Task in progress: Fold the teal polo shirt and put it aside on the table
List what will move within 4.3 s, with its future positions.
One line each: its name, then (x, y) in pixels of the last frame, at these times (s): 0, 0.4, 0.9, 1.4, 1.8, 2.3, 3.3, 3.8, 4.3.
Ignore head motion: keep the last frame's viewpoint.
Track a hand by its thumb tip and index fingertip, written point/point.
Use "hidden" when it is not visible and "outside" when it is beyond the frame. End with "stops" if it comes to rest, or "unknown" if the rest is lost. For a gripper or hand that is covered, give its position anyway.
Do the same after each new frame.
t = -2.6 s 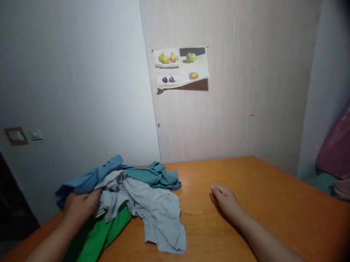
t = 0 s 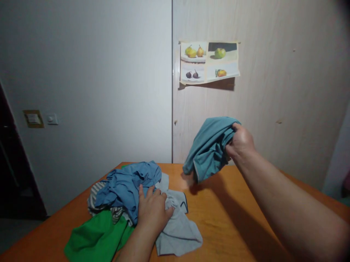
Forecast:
teal polo shirt: (219, 191) (247, 200) (256, 194) (247, 233) outside outside hidden outside outside
pile of blue, grey, green and striped clothes: (131, 210) (129, 200) (121, 203) stops
left hand: (172, 207)/(167, 200) (169, 196)/(165, 194) (218, 210)/(213, 192) (180, 171)/(181, 174) (174, 218)/(172, 210) (171, 241)/(172, 240) (230, 194)/(217, 187) (173, 193)/(175, 191) (227, 243)/(227, 218)

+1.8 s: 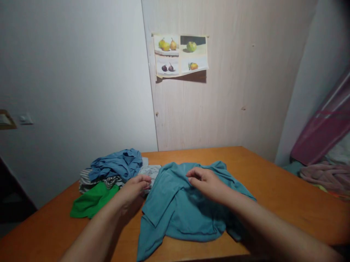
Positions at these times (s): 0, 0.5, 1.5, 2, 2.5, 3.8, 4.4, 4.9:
teal polo shirt: (189, 204) (196, 197) (193, 200) (202, 193) (200, 198) (202, 205) (180, 199) (184, 208)
left hand: (152, 185)/(152, 182) (150, 199)/(151, 200) (180, 159)/(175, 157) (152, 170)/(153, 169) (189, 196)/(192, 181) (199, 176)/(201, 174) (167, 154)/(174, 157) unknown
right hand: (190, 179)/(186, 179) (159, 216)/(162, 201) (192, 177)/(189, 176) (231, 156)/(226, 153) (207, 175)/(203, 173) (202, 153)/(198, 160) (190, 187)/(194, 182) (197, 179)/(192, 175)

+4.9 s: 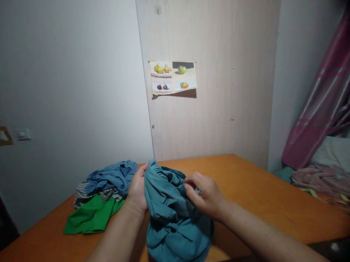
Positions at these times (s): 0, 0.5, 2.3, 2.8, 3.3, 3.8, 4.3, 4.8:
teal polo shirt: (176, 213) (175, 212) (191, 208) (191, 210) (191, 212) (186, 203) (178, 206) (177, 196)
pile of blue, grey, green and striped clothes: (103, 195) (103, 195) (107, 197) (108, 193) (109, 190) stops
right hand: (188, 186)/(184, 183) (187, 178)/(188, 180) (200, 172)/(203, 178) unknown

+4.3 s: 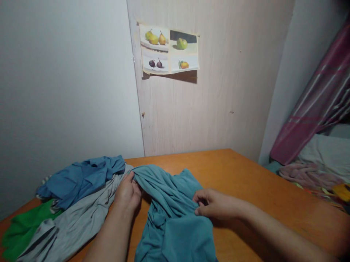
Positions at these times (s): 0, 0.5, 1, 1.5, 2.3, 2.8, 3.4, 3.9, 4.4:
teal polo shirt: (174, 217) (174, 209) (184, 215) (178, 201) (171, 207) (185, 201) (190, 200) (188, 205) (183, 207)
right hand: (199, 216)/(196, 211) (214, 170)/(215, 174) (190, 178)/(193, 182) (202, 164)/(199, 166) (179, 190)/(178, 170) (193, 161)/(191, 167) (199, 164)/(197, 166) (194, 178)/(187, 177) (197, 165)/(194, 166)

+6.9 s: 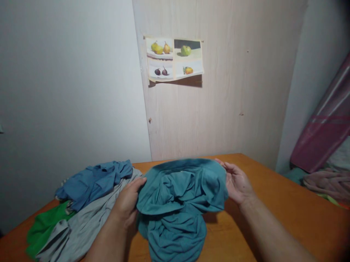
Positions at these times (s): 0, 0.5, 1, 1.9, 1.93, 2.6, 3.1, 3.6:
teal polo shirt: (180, 205) (175, 211) (181, 212) (187, 220) (186, 219) (177, 221) stops
left hand: (150, 182)/(152, 178) (140, 178)/(145, 175) (134, 173)/(138, 180) (177, 194)/(178, 193) (177, 193)/(178, 193) (175, 184)/(183, 193) (178, 187)/(178, 201) (175, 186)/(167, 180)
right hand: (224, 165)/(220, 161) (206, 178)/(196, 177) (209, 170)/(201, 173) (205, 179)/(209, 189) (204, 179)/(209, 188) (184, 206)/(183, 208) (179, 200)/(187, 207) (183, 195)/(186, 201)

